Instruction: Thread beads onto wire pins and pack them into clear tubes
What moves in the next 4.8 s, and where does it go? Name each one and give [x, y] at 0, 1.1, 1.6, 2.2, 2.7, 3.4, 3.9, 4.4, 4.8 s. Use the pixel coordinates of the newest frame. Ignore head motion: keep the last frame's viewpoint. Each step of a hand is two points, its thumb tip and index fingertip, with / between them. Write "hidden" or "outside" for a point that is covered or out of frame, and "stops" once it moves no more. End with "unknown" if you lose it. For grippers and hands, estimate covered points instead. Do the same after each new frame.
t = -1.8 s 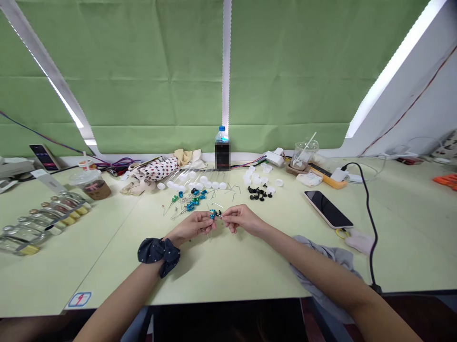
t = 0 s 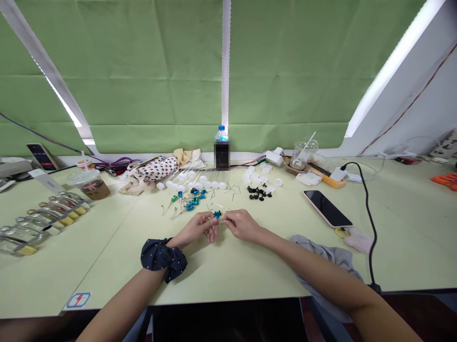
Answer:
left hand: [219, 219]/[217, 227] [219, 220]/[217, 227] [221, 221]/[218, 228] [219, 219]/[217, 227] [221, 219]/[218, 228] [213, 213]/[210, 220] [209, 214]/[207, 222] [204, 218]/[206, 223] [195, 213]/[197, 213]
right hand: [223, 222]/[224, 228] [224, 220]/[224, 226] [223, 225]/[227, 225] [224, 222]/[224, 227] [224, 223]/[228, 223] stops

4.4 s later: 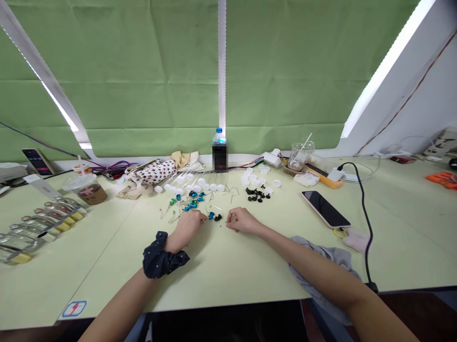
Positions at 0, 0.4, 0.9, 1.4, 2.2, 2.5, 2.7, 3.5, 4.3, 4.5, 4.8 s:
bunch of blue beads on wire pins: [189, 207] [189, 207] [190, 207] [192, 204] [193, 201] [193, 205] [193, 209] [204, 207] [211, 211] stops
thin white stick: [226, 223] [227, 223] [227, 223] [226, 222] [223, 217] [222, 218] [223, 217] [222, 215] [220, 216] stops
left hand: [202, 221]/[205, 226] [193, 216]/[196, 216] [190, 212]/[192, 209] [198, 206]/[198, 203] [196, 205]/[196, 199] [194, 209]/[194, 202] [195, 214]/[194, 205] [207, 212]/[207, 214] [211, 219]/[215, 215] [213, 219]/[216, 215] [216, 220]/[215, 217]
right hand: [229, 226]/[229, 225] [229, 227]/[230, 225] [229, 226]/[229, 225] [226, 223]/[230, 224] [224, 220]/[225, 221] [224, 220]/[225, 221] [224, 221]/[225, 222] [223, 217]/[223, 218] [221, 219]/[222, 221] stops

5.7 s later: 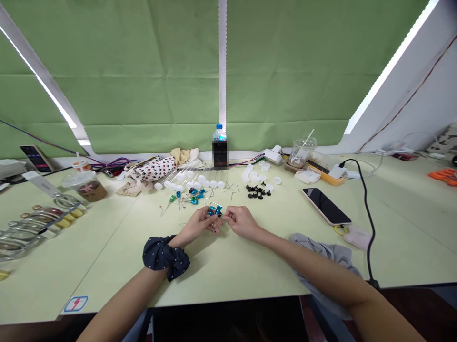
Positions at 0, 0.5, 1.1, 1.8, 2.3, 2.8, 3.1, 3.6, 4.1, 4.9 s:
left hand: [219, 216]/[218, 217] [222, 218]/[218, 219] [223, 217]/[217, 219] [222, 217]/[217, 219] [224, 219]/[217, 220] [223, 217]/[217, 219] [223, 218]/[218, 218] [217, 213]/[211, 217] [207, 214]/[207, 218] [198, 211]/[195, 218]

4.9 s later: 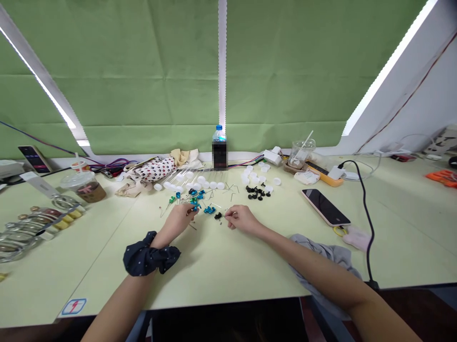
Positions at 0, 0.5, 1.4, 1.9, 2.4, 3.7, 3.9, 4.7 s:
blue bead ornament on wire pin: [196, 205] [217, 210] [215, 208] [217, 211] [218, 212] [218, 210] [220, 211] [222, 212]
left hand: [198, 212]/[194, 219] [214, 213]/[214, 216] [215, 212]/[212, 216] [215, 213]/[212, 216] [216, 215]/[213, 217] stops

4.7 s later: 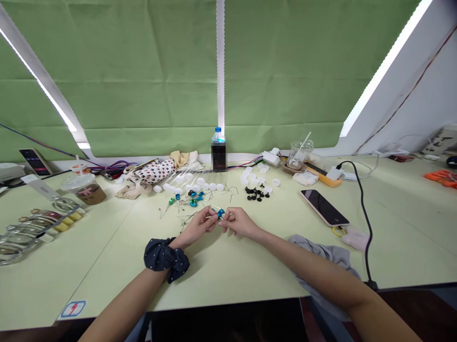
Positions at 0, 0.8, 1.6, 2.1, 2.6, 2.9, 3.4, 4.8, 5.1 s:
left hand: [218, 216]/[215, 219] [220, 219]/[218, 221] [219, 218]/[217, 221] [219, 218]/[216, 221] [217, 217]/[214, 219] [217, 216]/[214, 219] [213, 212]/[210, 215] [185, 207]/[186, 204] [187, 205]/[190, 201]
right hand: [218, 222]/[226, 222] [219, 224]/[227, 224] [221, 224]/[221, 226] [218, 223]/[225, 223] [221, 225]/[220, 226] [220, 225]/[218, 221] [225, 225]/[223, 223] [237, 226]/[228, 227] [235, 225]/[227, 227]

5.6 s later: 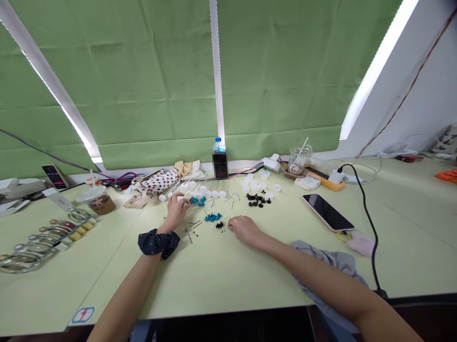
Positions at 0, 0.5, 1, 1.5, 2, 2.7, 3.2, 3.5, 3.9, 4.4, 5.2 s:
small blue bead on wire pin: [180, 199] [174, 188] [180, 193] [186, 196] [191, 198] [188, 201] stops
green bead on wire pin: [175, 209] [175, 209] hidden hidden hidden [174, 205] [212, 204] [217, 210] [219, 213] stops
thin white stick: [228, 225] [229, 226] [228, 226] [228, 225] [228, 225] [230, 222] [223, 215] [223, 217] [223, 219] [224, 220] [227, 220]
left hand: [189, 204]/[190, 204] [179, 192]/[180, 195] [182, 199]/[180, 201] unknown
right hand: [232, 227]/[232, 232] [232, 225]/[232, 230] [231, 225]/[231, 229] [232, 225]/[231, 229] [232, 225]/[232, 229] [233, 223]/[231, 227] [225, 218]/[223, 218] [224, 219]/[222, 221] [223, 221]/[221, 222] [224, 222]/[222, 223] [228, 222]/[227, 230]

